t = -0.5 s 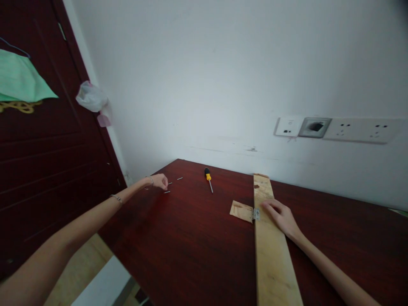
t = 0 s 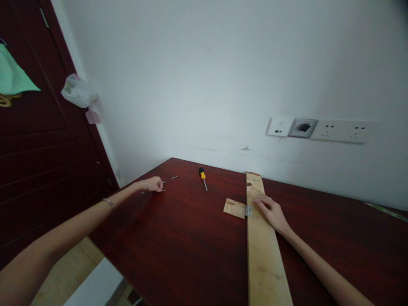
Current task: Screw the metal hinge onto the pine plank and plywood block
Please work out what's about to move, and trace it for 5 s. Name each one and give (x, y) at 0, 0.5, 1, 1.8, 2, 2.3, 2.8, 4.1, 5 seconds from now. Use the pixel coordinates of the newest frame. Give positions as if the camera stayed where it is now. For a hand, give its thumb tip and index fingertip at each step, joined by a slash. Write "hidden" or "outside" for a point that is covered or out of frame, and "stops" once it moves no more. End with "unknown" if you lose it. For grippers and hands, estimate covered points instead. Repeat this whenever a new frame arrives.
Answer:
small silver screw: (162, 190) (213, 177) (246, 180) (249, 186) (249, 186) (251, 190) (251, 208) (249, 212) (250, 212)
left hand: (160, 191)/(160, 192) (210, 179)/(210, 179) (245, 181)/(244, 182) (249, 188)/(248, 189) (251, 190)/(249, 191) (248, 190)/(248, 190) (232, 177)/(232, 179) (230, 178)/(231, 180) (194, 170)/(194, 171)
right hand: (257, 201)/(254, 204) (256, 201)/(254, 203) (257, 200)/(254, 202) (251, 188)/(249, 186) (251, 188)/(250, 188) (253, 190)/(252, 191) (252, 205)/(252, 205) (251, 213)/(250, 213) (266, 208)/(265, 212)

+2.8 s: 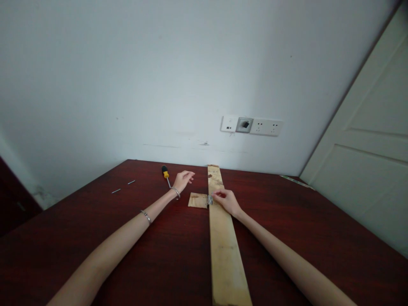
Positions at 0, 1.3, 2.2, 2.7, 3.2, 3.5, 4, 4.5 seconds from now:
small silver screw: (116, 190) (116, 190) (115, 191) (114, 191) (116, 191) (140, 163) (200, 166) (205, 174)
left hand: (194, 173)/(194, 175) (192, 174)/(193, 176) (155, 172)/(156, 172) (111, 194)/(111, 194) (116, 191)/(114, 192) (139, 168)/(139, 168) (198, 171)/(198, 172) (205, 179)/(205, 180)
right hand: (212, 195)/(212, 195) (211, 202)/(211, 203) (223, 194)/(222, 198) (221, 197)/(220, 201) (220, 197)/(219, 202) (219, 194)/(218, 199) (214, 171)/(211, 172) (206, 177)/(203, 176)

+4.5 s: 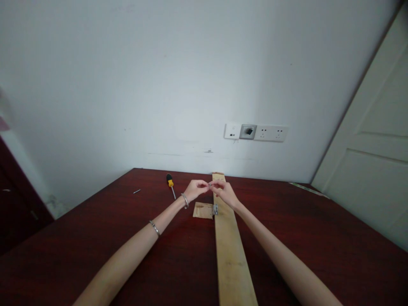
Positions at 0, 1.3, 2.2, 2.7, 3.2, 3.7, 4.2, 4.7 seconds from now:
small silver screw: (209, 184) (216, 194) (215, 198) (212, 205) stops
left hand: (210, 188)/(210, 189) (208, 223)/(208, 205) stops
right hand: (211, 187)/(208, 186) (215, 194)/(215, 195) (215, 196)/(215, 197) (212, 202)/(212, 203) (212, 203)/(212, 203) stops

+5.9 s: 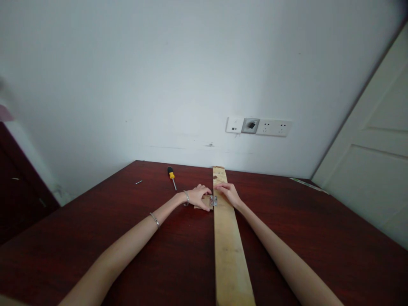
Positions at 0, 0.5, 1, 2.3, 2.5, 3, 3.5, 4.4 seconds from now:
small silver screw: (138, 182) (138, 182) (138, 183) (172, 160) (197, 159) (216, 171) (214, 173) (217, 192)
left hand: (208, 213)/(211, 196) (164, 172)/(164, 173) (136, 183)/(135, 185) (171, 163)/(172, 163) (195, 162)/(196, 162) (216, 173)/(216, 174) (214, 174)/(214, 175) (206, 216)/(209, 192)
right hand: (218, 188)/(214, 189) (218, 188)/(215, 191) (217, 188)/(214, 191) (218, 185)/(216, 188) (220, 181)/(216, 182) (219, 173)/(216, 171) (217, 173)/(214, 174) (215, 191)/(215, 192)

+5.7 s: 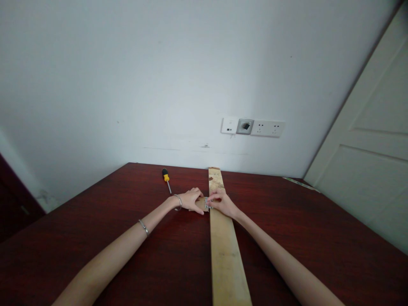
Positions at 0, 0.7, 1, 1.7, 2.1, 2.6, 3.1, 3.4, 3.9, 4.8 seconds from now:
yellow and black screwdriver: (166, 178) (166, 178) (166, 178) (166, 178) (166, 178) (166, 178) (166, 178) (166, 179) (167, 179) (177, 164)
left hand: (203, 215)/(203, 199) (203, 215)/(203, 199) (203, 214)/(203, 199) (204, 214)/(203, 198) (204, 214)/(203, 198) (203, 216)/(203, 199) (187, 183)/(187, 178) (170, 175)/(165, 173) (171, 175)/(165, 173) (180, 160)/(176, 155)
right hand: (207, 203)/(206, 203) (207, 205)/(207, 206) (208, 205)/(208, 205) (208, 206)/(207, 206) (209, 206)/(206, 202) (214, 196)/(209, 197) (215, 195)/(211, 196) (215, 195)/(211, 196) (214, 195)/(211, 197) (216, 169)/(213, 168)

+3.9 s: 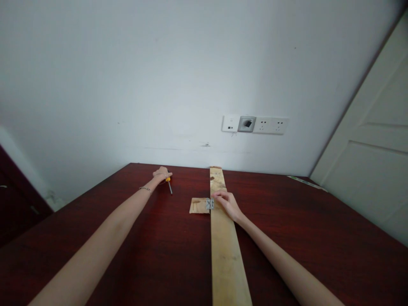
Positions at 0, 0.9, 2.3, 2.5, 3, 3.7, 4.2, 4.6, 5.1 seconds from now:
yellow and black screwdriver: (168, 179) (178, 164) (219, 166) (219, 166) (223, 165) (221, 168) (215, 171) stops
left hand: (172, 175)/(166, 173) (181, 160)/(176, 155) (204, 190)/(206, 179) (205, 212)/(208, 194) (201, 221)/(203, 199) (199, 220)/(202, 200) (202, 218)/(203, 201) stops
right hand: (215, 196)/(212, 198) (217, 169)/(214, 168) (223, 157)/(226, 149) (224, 158)/(226, 149) (229, 156)/(233, 148) (225, 159)/(228, 151) (220, 163)/(223, 156) stops

